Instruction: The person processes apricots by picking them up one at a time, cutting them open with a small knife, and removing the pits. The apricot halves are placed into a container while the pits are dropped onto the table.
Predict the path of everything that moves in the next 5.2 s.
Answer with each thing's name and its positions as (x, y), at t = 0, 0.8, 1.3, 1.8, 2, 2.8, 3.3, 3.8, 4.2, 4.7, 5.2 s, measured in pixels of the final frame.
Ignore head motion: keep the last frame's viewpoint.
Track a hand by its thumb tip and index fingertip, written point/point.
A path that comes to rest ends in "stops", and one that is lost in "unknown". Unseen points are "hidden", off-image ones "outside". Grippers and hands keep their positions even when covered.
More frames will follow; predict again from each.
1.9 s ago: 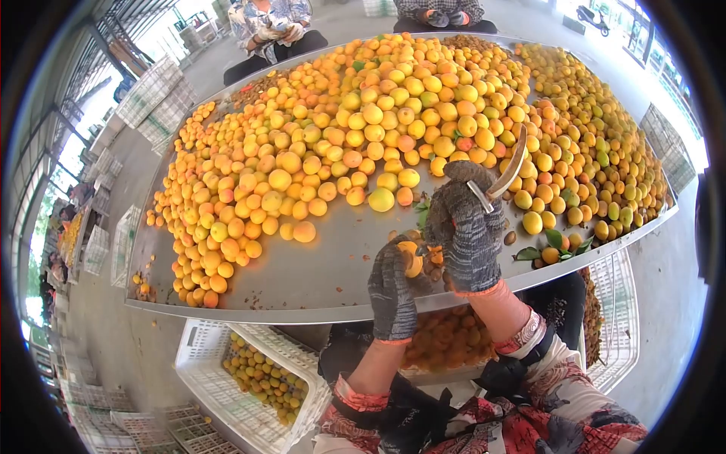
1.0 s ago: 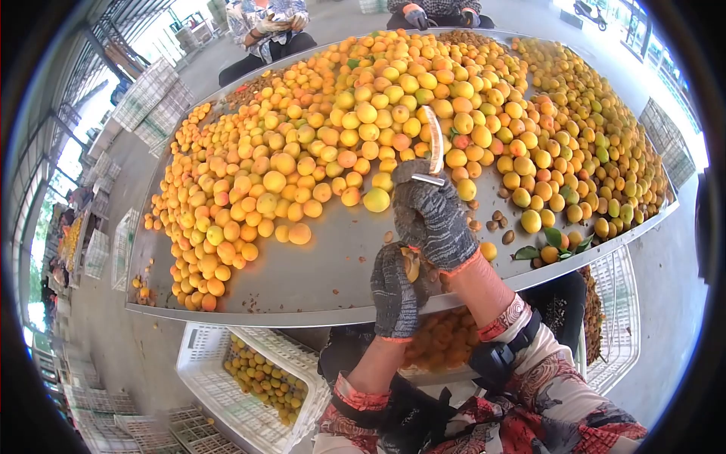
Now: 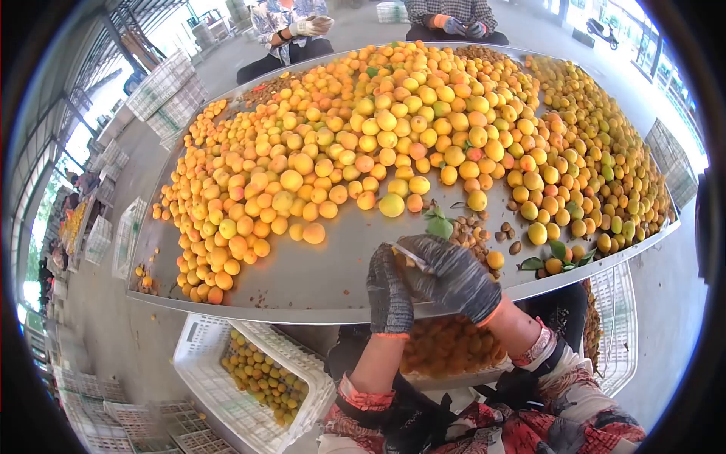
small curved knife with red handle: (411, 255) (409, 270) (485, 213) (473, 233) (462, 227) (414, 172) (393, 234) (394, 235) (408, 244) (430, 242) (413, 245)
yellow apricot: (419, 185) (419, 185) (419, 185) (419, 185) (419, 185) (402, 222) (389, 248) (379, 258) (377, 252) (348, 245) (330, 252)
left hand: (381, 251)/(395, 247) (397, 251)/(406, 245) (396, 255)/(404, 249) (461, 330)/(462, 309) (460, 323)/(462, 302) (441, 297)/(450, 280) (374, 256)/(372, 241) (361, 259)/(364, 244) (381, 255)/(374, 240) (362, 256)/(333, 231) (325, 273)/(320, 235)
right hand: (415, 277)/(405, 245) (410, 281)/(413, 255) (456, 230)/(462, 218) (461, 247)/(460, 240) (453, 245)/(454, 236) (412, 194)/(418, 174) (398, 270)/(391, 236) (399, 271)/(393, 249) (421, 271)/(420, 259) (444, 267)/(439, 246) (433, 273)/(422, 249)

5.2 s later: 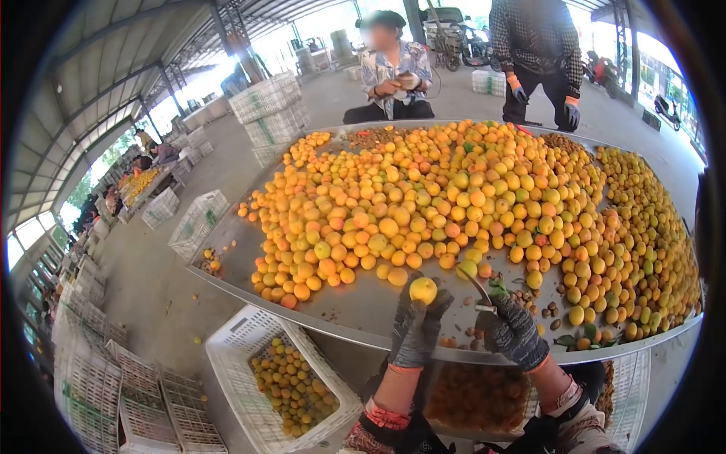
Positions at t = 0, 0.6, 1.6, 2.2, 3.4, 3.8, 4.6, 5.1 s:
small curved knife with red handle: (484, 300) (470, 302) (428, 308) (424, 312) (428, 316) (431, 317) (437, 319) (443, 320)
yellow apricot: (423, 291) (426, 296) (416, 303) (414, 311) (417, 318) (418, 318) (430, 324) (435, 324)
left hand: (422, 303)/(420, 276) (426, 303)/(424, 280) (405, 316)/(407, 295) (409, 325)/(406, 303) (425, 324)/(423, 314) (424, 322)/(425, 313) (433, 322)/(434, 315) (439, 322)/(439, 318)
right hand: (494, 322)/(489, 304) (476, 319)/(473, 305) (435, 325)/(430, 322) (430, 335)/(426, 331) (434, 342)/(429, 335) (438, 343)/(431, 334) (444, 350)/(440, 339) (451, 353)/(445, 338)

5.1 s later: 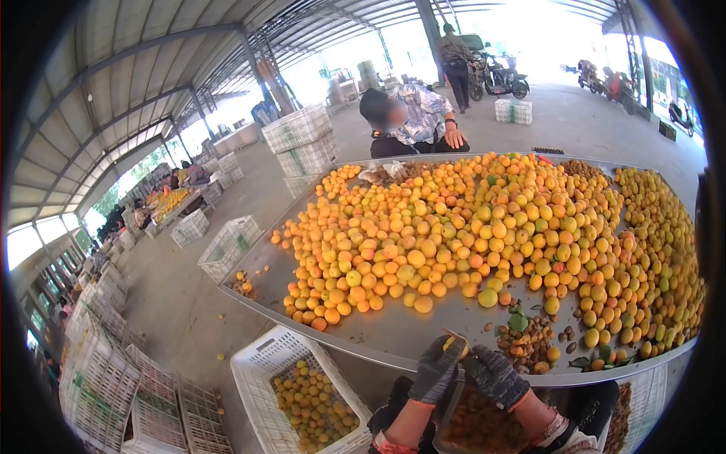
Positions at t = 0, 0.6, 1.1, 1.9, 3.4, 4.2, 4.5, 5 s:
left hand: (459, 343)/(460, 340) (464, 345)/(463, 339) (463, 344)/(461, 340) (469, 347)/(469, 342) (468, 350)/(469, 348) (441, 341)/(448, 324) (448, 349)/(452, 327) (437, 349)/(457, 331)

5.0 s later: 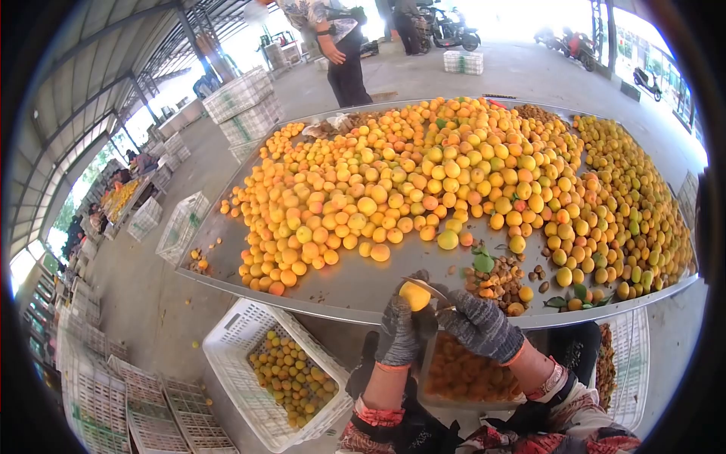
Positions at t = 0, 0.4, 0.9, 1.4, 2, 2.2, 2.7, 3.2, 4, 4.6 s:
small curved knife with red handle: (438, 295) (436, 296) (434, 286) (433, 281) (428, 287) (429, 286) (450, 291) (438, 298) (429, 287) (421, 285)
yellow apricot: (415, 295) (415, 295) (434, 295) (427, 288) (422, 287) stops
left hand: (398, 298)/(418, 277) (392, 298)/(424, 277) (435, 304)/(432, 285) (433, 290)/(425, 275) (427, 295)/(424, 279) (426, 298)/(422, 281) (423, 302)/(411, 275) (430, 303)/(416, 276) (411, 286)/(418, 279) (436, 291)/(431, 283)
right hand: (446, 321)/(440, 302) (444, 322)/(442, 291) (455, 318)/(446, 298) (445, 319)/(439, 309) (442, 316)/(437, 299) (444, 316)/(438, 296) (461, 315)/(459, 296) (438, 328)/(438, 310) (442, 314)/(437, 293) (448, 318)/(441, 303)

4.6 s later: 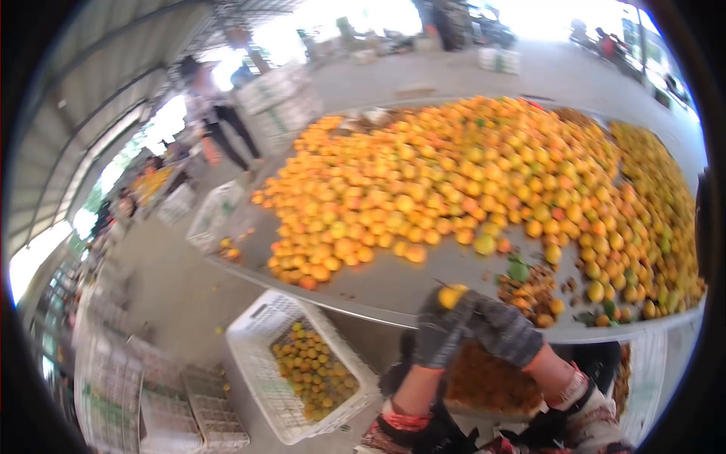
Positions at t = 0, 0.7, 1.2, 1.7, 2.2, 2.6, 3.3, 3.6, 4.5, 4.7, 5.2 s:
small curved knife with red handle: (456, 291) (462, 285) (460, 284) (465, 294) (483, 304) (505, 295) (520, 276) (545, 271) (521, 282) (521, 283) (537, 273)
yellow apricot: (453, 296) (462, 289) (461, 291) (466, 295) (460, 287) (480, 301) (482, 299) (520, 289) (491, 292) (492, 290) (453, 297)
left hand: (471, 299)/(467, 289) (461, 290)/(466, 282) (465, 289)/(462, 280) (471, 300)/(471, 289) (463, 293)/(462, 281) (485, 307)/(485, 289) (462, 297)/(474, 288) (487, 320)/(492, 305) (491, 308)/(483, 287) (490, 307)/(479, 280) (453, 292)/(456, 279)
right hand: (479, 327)/(474, 310) (477, 317)/(476, 306) (482, 310)/(474, 303) (484, 325)/(476, 312) (490, 325)/(485, 317) (497, 319)/(494, 288) (504, 292)/(499, 282) (533, 287)/(526, 279) (506, 296)/(506, 284) (505, 294)/(503, 288) (522, 275)/(516, 272)

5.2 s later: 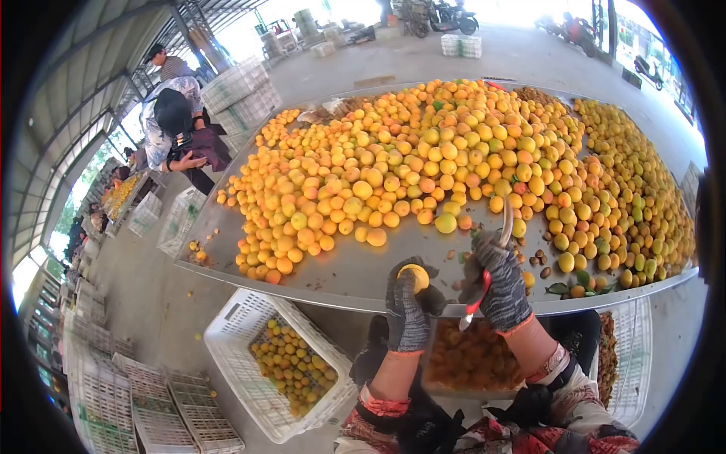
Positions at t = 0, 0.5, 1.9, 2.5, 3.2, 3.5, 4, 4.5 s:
small curved knife with red handle: (498, 246) (505, 217) (496, 223) (472, 214) (442, 255) (427, 275) (461, 255) (482, 261)
yellow apricot: (413, 277) (432, 282) (442, 285) (446, 295) (425, 277) (420, 277) (411, 278) (451, 301)
left hand: (412, 272)/(415, 259) (412, 268)/(431, 265) (438, 289)/(429, 269) (449, 297)/(435, 273) (406, 269)/(420, 271) (414, 273)/(419, 268) (390, 266)/(414, 265) (447, 291)/(452, 283)
right hand: (482, 249)/(476, 246) (483, 219)/(475, 204) (476, 222)/(475, 215) (461, 219)/(456, 212) (435, 267)/(429, 249) (427, 296)/(420, 271) (444, 276)/(443, 252) (469, 278)/(470, 255)

